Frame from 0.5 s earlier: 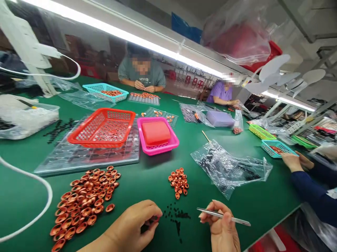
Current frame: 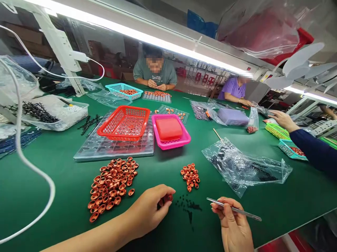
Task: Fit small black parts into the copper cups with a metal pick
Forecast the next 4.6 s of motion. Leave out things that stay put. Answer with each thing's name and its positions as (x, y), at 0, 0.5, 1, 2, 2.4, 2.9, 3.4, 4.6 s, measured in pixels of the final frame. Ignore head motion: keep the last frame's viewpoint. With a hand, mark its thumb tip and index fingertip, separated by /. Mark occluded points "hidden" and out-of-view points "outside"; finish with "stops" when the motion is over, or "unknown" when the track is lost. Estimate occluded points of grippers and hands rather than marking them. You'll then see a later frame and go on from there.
metal pick (tweezers): (234, 209) (219, 181) (223, 211) (211, 210) (221, 209) (206, 208) hidden (224, 207)
copper cup: (169, 197) (168, 195) (171, 198) (148, 169) (173, 191) (173, 187) (136, 181) (174, 210)
left hand: (168, 202)/(175, 199) (171, 199)/(173, 200) (169, 205)/(175, 205) (152, 171)/(154, 167) (174, 197)/(178, 193) (172, 191)/(176, 189) (137, 187)/(140, 183) (172, 214)/(175, 216)
right hand: (228, 206)/(223, 201) (212, 180)/(207, 178) (213, 210)/(211, 203) (197, 207)/(197, 202) (208, 208)/(207, 204) (194, 208)/(194, 202) unknown

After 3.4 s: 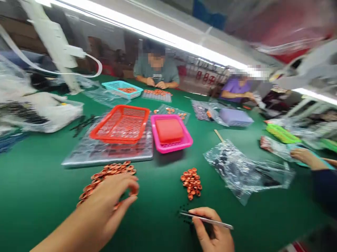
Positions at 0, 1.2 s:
copper cup: (134, 190) (175, 223)
left hand: (135, 198)/(139, 193) (173, 228)/(177, 230)

